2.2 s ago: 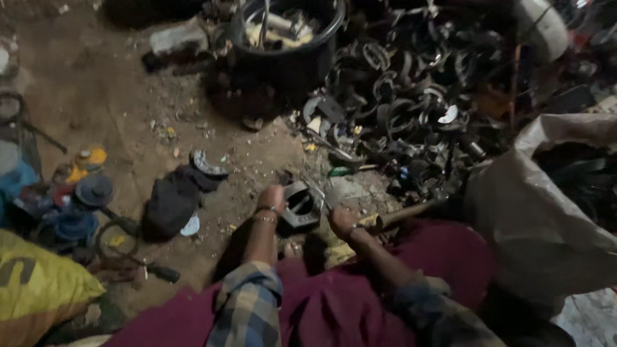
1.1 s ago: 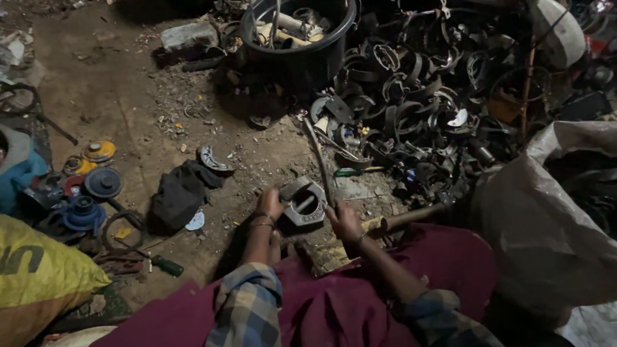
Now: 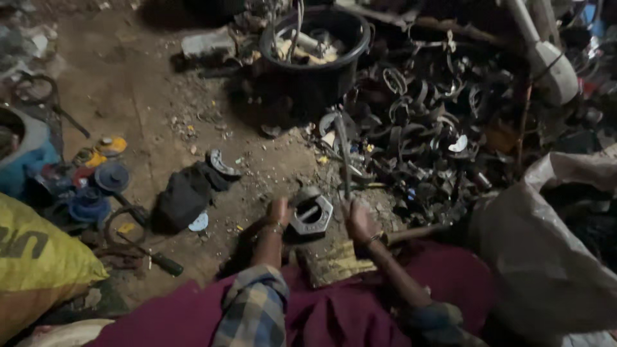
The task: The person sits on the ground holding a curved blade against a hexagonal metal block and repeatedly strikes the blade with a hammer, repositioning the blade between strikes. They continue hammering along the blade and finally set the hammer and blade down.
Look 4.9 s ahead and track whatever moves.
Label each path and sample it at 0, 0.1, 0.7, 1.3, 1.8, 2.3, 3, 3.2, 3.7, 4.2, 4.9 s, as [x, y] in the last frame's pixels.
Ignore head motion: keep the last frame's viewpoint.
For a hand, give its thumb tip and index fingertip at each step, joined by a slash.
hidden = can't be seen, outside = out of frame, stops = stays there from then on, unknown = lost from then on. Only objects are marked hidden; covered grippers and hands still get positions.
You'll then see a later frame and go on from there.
long curved metal blade: [345, 159] [376, 135] [388, 135] [381, 124] [367, 131] [342, 165] [378, 129] [355, 152] [423, 144] [380, 129] [402, 156]
right hand: [347, 200]/[349, 199] [356, 194]/[356, 189] [352, 193]/[348, 195] [349, 194]/[351, 191] [351, 192]/[355, 188] [345, 200]/[349, 198] [352, 192]/[356, 189] [339, 200]/[342, 196] [357, 189]/[352, 192] [351, 192]/[353, 190] [351, 194]/[353, 193]

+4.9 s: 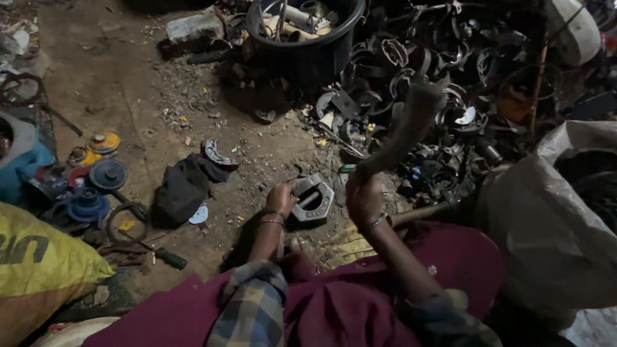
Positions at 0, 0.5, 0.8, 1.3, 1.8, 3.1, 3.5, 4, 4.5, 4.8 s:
long curved metal blade: [405, 133] [346, 162] [338, 166] [334, 158] [323, 158] [317, 185] [354, 141] [342, 138] [321, 170] [352, 131]
left hand: [300, 199]/[299, 183] [304, 202]/[297, 188] [308, 209]/[307, 194] [312, 215]/[307, 208] [314, 213]/[311, 208] [302, 198]/[297, 178] [300, 195]/[299, 175] [300, 198]/[296, 185] [302, 197]/[300, 180] [301, 198]/[298, 187]
right hand: [353, 176]/[355, 175] [341, 196]/[352, 201] [334, 200]/[342, 208] [335, 195]/[340, 191] [329, 199]/[340, 196] [327, 214]/[335, 209] [342, 191]/[346, 185] [340, 190]/[347, 180] [328, 200]/[335, 188] [339, 189]/[342, 182]

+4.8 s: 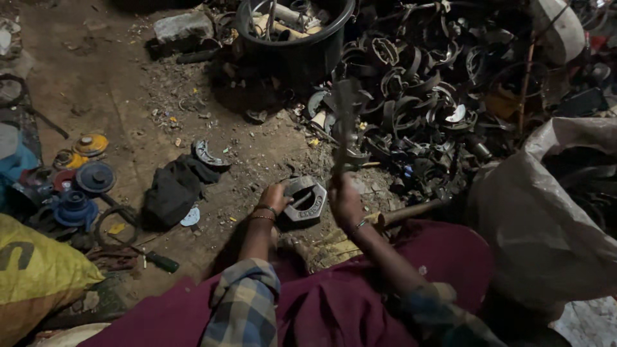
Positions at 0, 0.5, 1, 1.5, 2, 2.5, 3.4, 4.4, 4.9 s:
long curved metal blade: [344, 130] [363, 126] [353, 124] [351, 162] [342, 127] [336, 147] [320, 175] [403, 102] [349, 110]
left hand: [294, 198]/[292, 186] [296, 199]/[291, 187] [290, 200]/[283, 182] [288, 197]/[279, 192] [293, 192]/[284, 188] [292, 193]/[284, 185] [294, 194]/[285, 186] stops
right hand: [332, 188]/[335, 181] [337, 184]/[341, 178] [337, 189]/[341, 182] [326, 199]/[329, 196] [328, 186]/[336, 177] [335, 193]/[340, 186] [328, 192]/[333, 187] [348, 172]/[350, 169] [337, 177]/[340, 170]

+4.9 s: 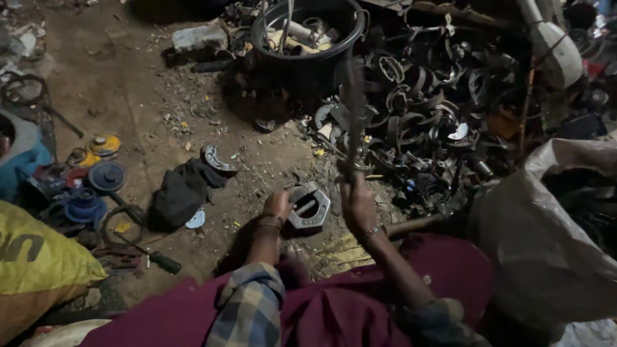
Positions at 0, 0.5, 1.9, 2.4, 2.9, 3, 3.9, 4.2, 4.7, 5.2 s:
long curved metal blade: [355, 123] [349, 144] [411, 131] [396, 120] [352, 135] [384, 124] [327, 190] [395, 127] [351, 137] [334, 173]
right hand: [341, 188]/[344, 181] [344, 193]/[351, 194] [347, 184]/[349, 179] [354, 185]/[359, 178] [343, 190]/[350, 188] [348, 187]/[350, 184] [338, 205]/[342, 206] [353, 187]/[354, 185] [343, 193]/[350, 191] [336, 206]/[343, 209]

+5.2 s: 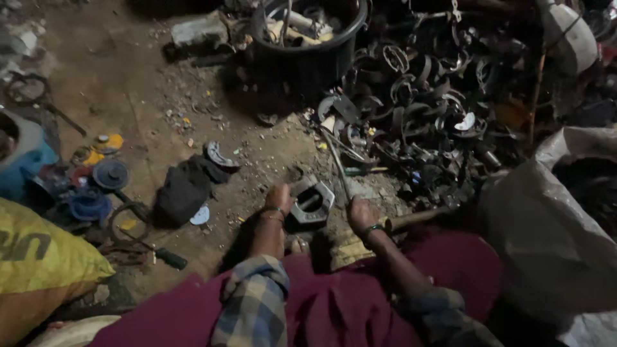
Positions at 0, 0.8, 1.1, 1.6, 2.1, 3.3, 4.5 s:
long curved metal blade: [338, 166] [329, 189] [329, 189] [330, 189] [331, 190] [329, 188] [318, 179]
curved metal brake shoe: [301, 186] [309, 186] [304, 181] [288, 169] [287, 177] [294, 180] [296, 177]
left hand: [297, 198]/[291, 190] [317, 204]/[312, 181] [314, 191]/[301, 170] [293, 159]/[283, 154] [288, 165]/[276, 166] [288, 161]/[285, 181] [289, 163]/[286, 177]
right hand: [340, 199]/[348, 203] [331, 218]/[341, 221] [332, 220]/[341, 224] [334, 220]/[342, 225] [334, 220]/[344, 225] [334, 221]/[342, 223] [331, 217]/[335, 206]

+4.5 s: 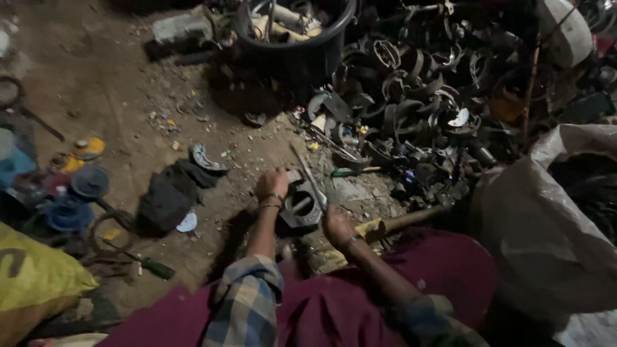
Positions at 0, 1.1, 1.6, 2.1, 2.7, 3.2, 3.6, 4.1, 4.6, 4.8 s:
long curved metal blade: [310, 179] [323, 182] [316, 187] [342, 146] [326, 175] [378, 144] [381, 123] [343, 135] [317, 171] [385, 131]
right hand: [325, 217]/[328, 206] [327, 211]/[333, 210] [326, 209]/[331, 208] [332, 202]/[337, 198] [329, 205]/[335, 199] [342, 194]/[342, 192] [345, 192]/[348, 187] [338, 198]/[342, 192] [325, 212]/[333, 199] [341, 194]/[343, 190]

